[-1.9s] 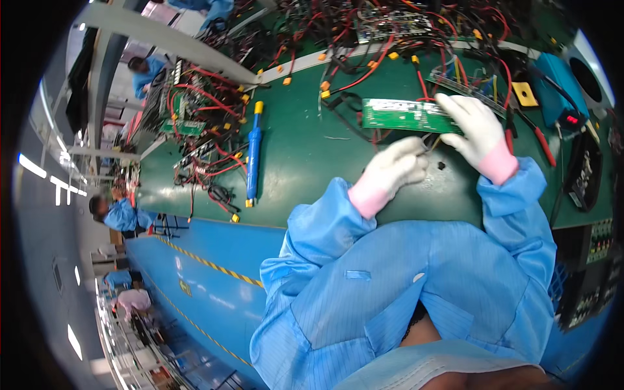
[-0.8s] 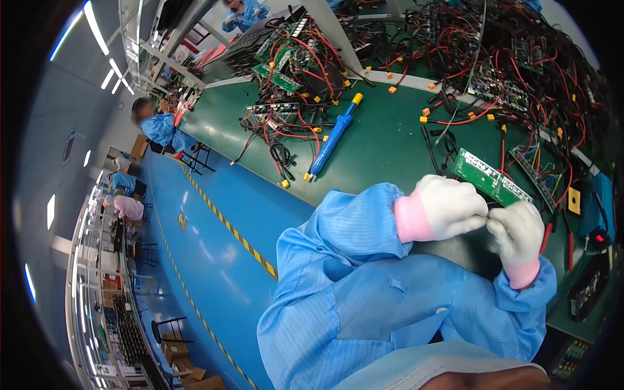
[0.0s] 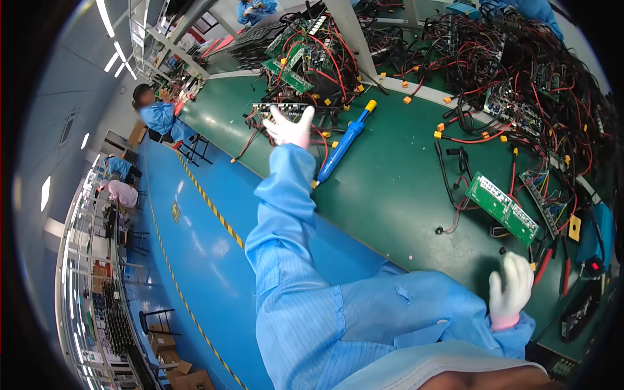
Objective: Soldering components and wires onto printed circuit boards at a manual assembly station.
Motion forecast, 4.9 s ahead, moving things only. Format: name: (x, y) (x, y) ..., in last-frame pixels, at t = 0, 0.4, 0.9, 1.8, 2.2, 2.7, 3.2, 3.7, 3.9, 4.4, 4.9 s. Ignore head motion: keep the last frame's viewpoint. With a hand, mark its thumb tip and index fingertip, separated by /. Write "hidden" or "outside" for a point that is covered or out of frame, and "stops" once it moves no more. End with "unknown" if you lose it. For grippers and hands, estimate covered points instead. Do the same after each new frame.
soldering iron: (600, 239) (600, 239) (600, 239) (600, 239) (600, 239) (600, 239) (600, 239) (600, 239) (596, 232) (594, 252) (594, 233)
pile of wired circuit boards: (294, 90) (298, 82) (300, 66) (292, 39) (318, 52) stops
left hand: (310, 111)/(272, 109) (339, 100)/(294, 84) (335, 75)/(298, 61) (315, 47)/(308, 33) (330, 79)/(324, 69) (402, 143)/(406, 120) (447, 194)/(452, 178) (396, 155)/(400, 143) (407, 127)/(411, 116) (447, 41)/(452, 35) (375, 141)/(369, 138)
right hand: (497, 275)/(506, 260) (486, 311)/(499, 298) (499, 322)/(502, 317) (484, 307)/(489, 303) (483, 305)/(489, 296) (491, 295)/(496, 284) (536, 258)/(554, 236) (596, 234)/(594, 229) (604, 223)/(599, 217) (597, 269)/(597, 255) (586, 264)/(586, 241)

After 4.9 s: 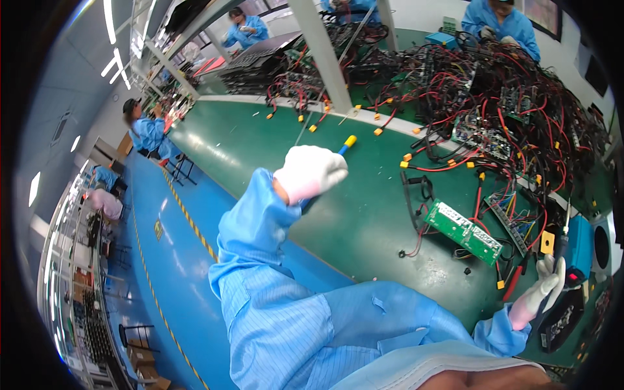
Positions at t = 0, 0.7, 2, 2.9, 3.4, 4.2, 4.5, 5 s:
green circuit board with wires: (463, 232) (463, 232) (463, 232) (462, 240) (458, 245) stops
soldering iron: (563, 246) (492, 257) (482, 251) (514, 242) (517, 250) (504, 287) (493, 285) (502, 277)
solder wire: (304, 127) (406, 199) (404, 210) (393, 186) (389, 193) (405, 211) (407, 203) (408, 200)
left hand: (339, 173)/(335, 170) (439, 276)/(439, 271) (441, 279)/(449, 272) (424, 239)/(426, 236) (419, 248)/(420, 246) (440, 260)/(442, 256) (453, 250)/(455, 245) (455, 247)/(456, 244)
right hand: (557, 276)/(557, 255) (466, 292)/(474, 276) (461, 285)/(468, 275) (486, 269)/(501, 255) (495, 280)/(506, 266) (506, 306)/(513, 290) (496, 303)/(500, 289) (507, 291)/(507, 277)

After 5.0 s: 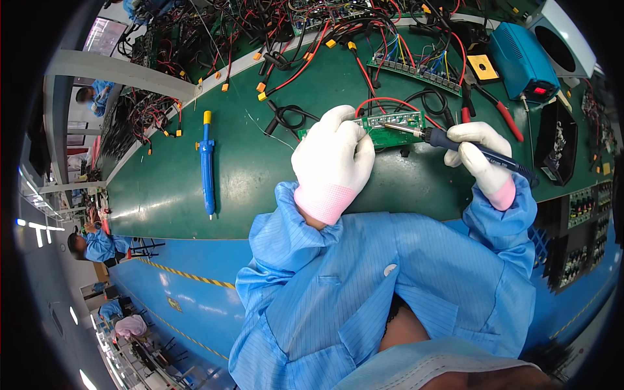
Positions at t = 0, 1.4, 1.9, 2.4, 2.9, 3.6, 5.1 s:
soldering iron: (442, 139) (441, 104) (439, 95) (439, 96) (438, 97) (439, 94) (423, 79)
solder wire: (268, 135) (267, 145) (275, 133) (277, 134) (275, 137) (233, 121) hidden
left hand: (360, 140)/(358, 137) (353, 146)/(351, 139) (363, 137)/(357, 132) (365, 137)/(358, 135) (370, 138)/(363, 127) (311, 131)/(312, 97) (305, 100)/(330, 73)
right hand: (462, 151)/(451, 134) (465, 94)/(447, 83) (460, 84)/(440, 77) (460, 89)/(440, 82) (461, 92)/(441, 83) (459, 88)/(439, 81) (448, 69)/(428, 65)

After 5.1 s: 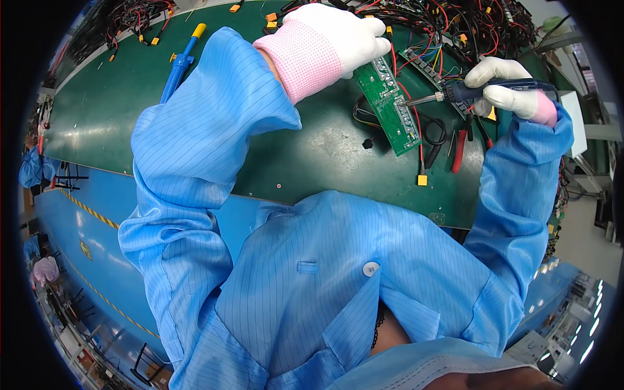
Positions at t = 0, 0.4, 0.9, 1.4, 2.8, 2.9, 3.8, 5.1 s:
green circuit board with wires: (384, 99) (382, 98) (374, 101) (373, 99) (371, 69) (369, 70) (346, 77) (361, 78)
soldering iron: (461, 93) (464, 121) (462, 123) (433, 112) (440, 91) (438, 89) (527, 124) (526, 123)
solder wire: hidden hidden hidden (269, 13) hidden hidden hidden (390, 2)
small black component: (368, 143) (368, 143) (368, 143) (368, 143) (368, 114) (368, 115) hidden hidden
left hand: (334, 53)/(372, 41) (321, 64)/(360, 44) (311, 76)/(351, 47) (315, 76)/(352, 43) (382, 119)/(378, 118) (382, 120)/(375, 123) (367, 126)/(361, 123) (365, 123)/(360, 130)
right hand: (490, 97)/(469, 84) (486, 131)/(469, 111) (457, 157)/(463, 132) (398, 150)/(422, 121) (398, 123)/(430, 97) (399, 123)/(428, 98) (527, 109)/(520, 101) (388, 112)/(376, 111)

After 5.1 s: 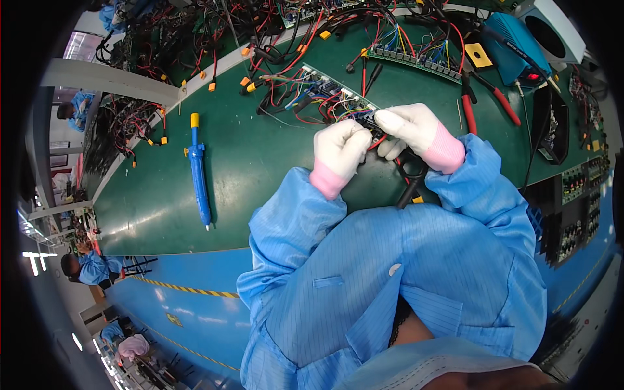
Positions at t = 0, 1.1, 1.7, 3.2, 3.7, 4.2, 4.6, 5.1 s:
green circuit board with wires: (341, 102) (347, 95) (371, 105) (410, 184) (393, 193) (380, 183) (379, 181) (382, 189)
left hand: (366, 139)/(365, 147) (359, 113)/(348, 70) (381, 129)/(360, 80) (412, 185)/(428, 145) (409, 199)/(403, 147) (359, 144)/(360, 105) (369, 163)/(360, 137) (394, 175)/(394, 154)
right hand: (377, 124)/(370, 123) (381, 104)/(380, 88) (394, 104)/(386, 100) (418, 162)/(409, 174) (445, 182)/(439, 202) (405, 167)/(398, 155) (407, 169)/(407, 153) (407, 165)/(405, 153)

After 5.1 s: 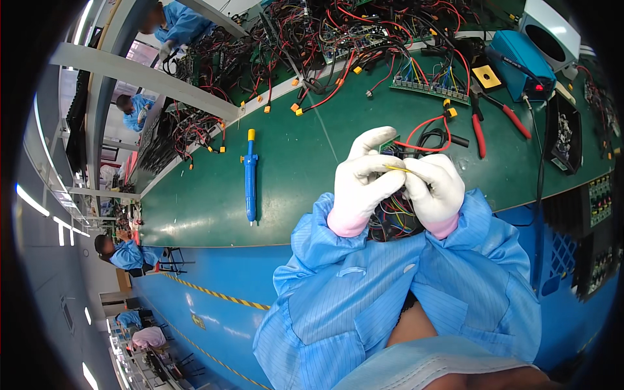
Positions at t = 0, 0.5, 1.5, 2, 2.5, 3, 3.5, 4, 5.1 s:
green circuit board with wires: (390, 190) (388, 191) (389, 195) (391, 198) (388, 196) (378, 193) (376, 192) (376, 189) (374, 176)
left hand: (399, 179)/(401, 163) (389, 172)/(393, 161) (389, 175)/(395, 169) (397, 181)/(402, 171) (393, 181)/(394, 164) (390, 179)/(387, 165) (391, 181)/(387, 166) (367, 163)/(373, 134) (343, 173)/(378, 141)
right hand: (411, 172)/(407, 161) (408, 176)/(404, 163) (406, 180)/(401, 168) (401, 180)/(400, 167) (401, 178)/(397, 167) (399, 179)/(392, 170) (400, 180)/(391, 170) (401, 181)/(395, 169) (403, 169)/(407, 170)

